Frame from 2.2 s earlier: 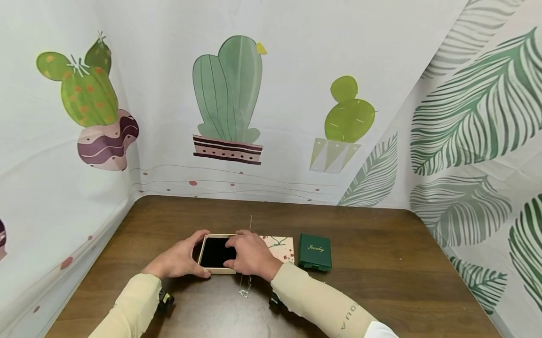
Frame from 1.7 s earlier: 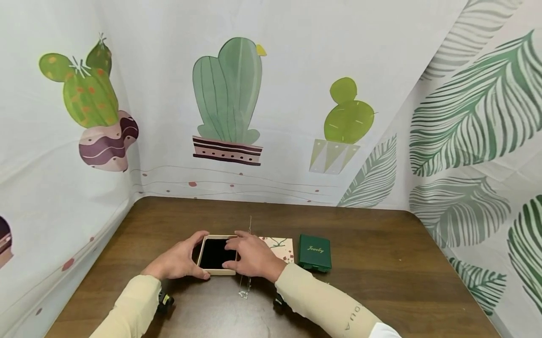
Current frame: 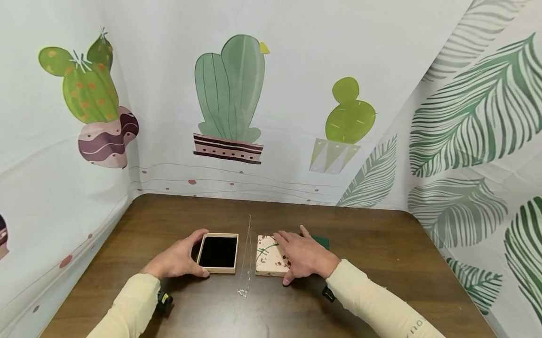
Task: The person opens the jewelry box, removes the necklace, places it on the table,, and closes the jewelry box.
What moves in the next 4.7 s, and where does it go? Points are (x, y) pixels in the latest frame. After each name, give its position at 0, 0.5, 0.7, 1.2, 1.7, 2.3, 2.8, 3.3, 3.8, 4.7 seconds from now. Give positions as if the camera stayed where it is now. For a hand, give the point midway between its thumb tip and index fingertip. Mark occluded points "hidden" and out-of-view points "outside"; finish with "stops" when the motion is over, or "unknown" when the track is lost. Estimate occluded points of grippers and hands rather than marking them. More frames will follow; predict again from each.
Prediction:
cream floral box lid: (272, 254) (270, 253) (270, 253) (269, 249) (264, 249) (255, 245) (247, 245) (237, 244) (228, 243) (218, 244)
right hand: (280, 260) (277, 257) (277, 256) (275, 254) (270, 253) (261, 250) (253, 249) (243, 249) (234, 248) (224, 248)

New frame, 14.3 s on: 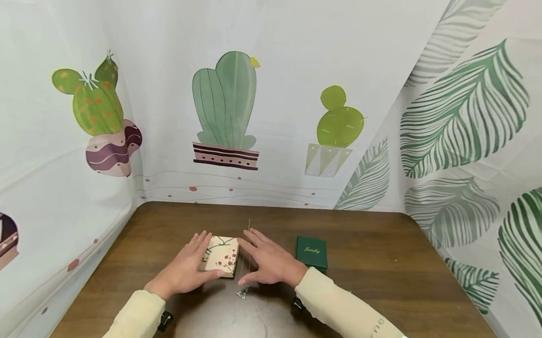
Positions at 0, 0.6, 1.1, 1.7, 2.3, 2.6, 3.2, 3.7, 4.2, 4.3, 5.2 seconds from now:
green jewelry box lid: (312, 252) (312, 252) (312, 252) (312, 252) (312, 252) (314, 251) (308, 253) (305, 252) (305, 252) (306, 253) (307, 240)
green jewelry box base: (310, 269) (310, 269) (310, 269) (310, 269) (310, 269) (310, 269) (304, 271) (302, 271) (302, 271) (302, 271) (304, 258)
left hand: (218, 252) (244, 254) (265, 254) (279, 255) (292, 260) (294, 260) (294, 257) (295, 255) (297, 258) (297, 258) (294, 242)

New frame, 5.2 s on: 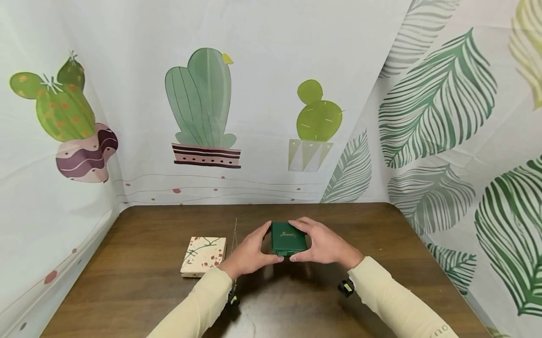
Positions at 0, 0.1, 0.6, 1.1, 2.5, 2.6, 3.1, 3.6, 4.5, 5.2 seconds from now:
green jewelry box lid: (289, 236) (289, 235) (287, 229) (284, 227) (280, 227) (280, 227) (280, 226) (280, 225) (280, 224) (285, 224)
green jewelry box base: (287, 254) (287, 254) (286, 249) (283, 246) (280, 245) (279, 245) (280, 245) (279, 244) (277, 245) (272, 244)
left hand: (279, 239) (278, 237) (278, 232) (276, 229) (274, 230) stops
right hand: (291, 240) (291, 239) (289, 234) (286, 232) (282, 232) (282, 232) (283, 232) (282, 231) (283, 230) (288, 230)

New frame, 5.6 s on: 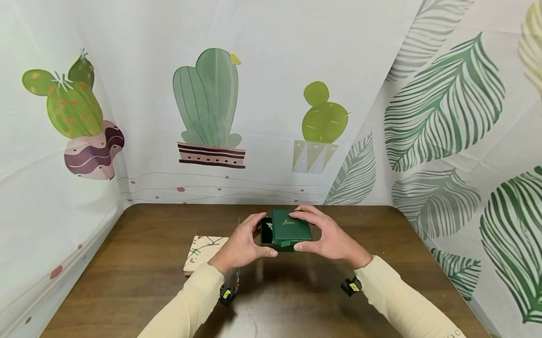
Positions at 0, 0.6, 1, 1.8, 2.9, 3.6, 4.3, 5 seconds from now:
green jewelry box lid: (291, 225) (297, 224) (301, 225) (309, 225) stops
green jewelry box base: (271, 236) (273, 233) (274, 234) (273, 233) (274, 241) (273, 248) (272, 252) (271, 255)
left hand: (274, 233) (272, 232) (271, 233) (269, 233) (271, 239) (270, 245) (269, 250) (269, 253)
right hand: (294, 232) (299, 231) (302, 231) (312, 231) (313, 232) stops

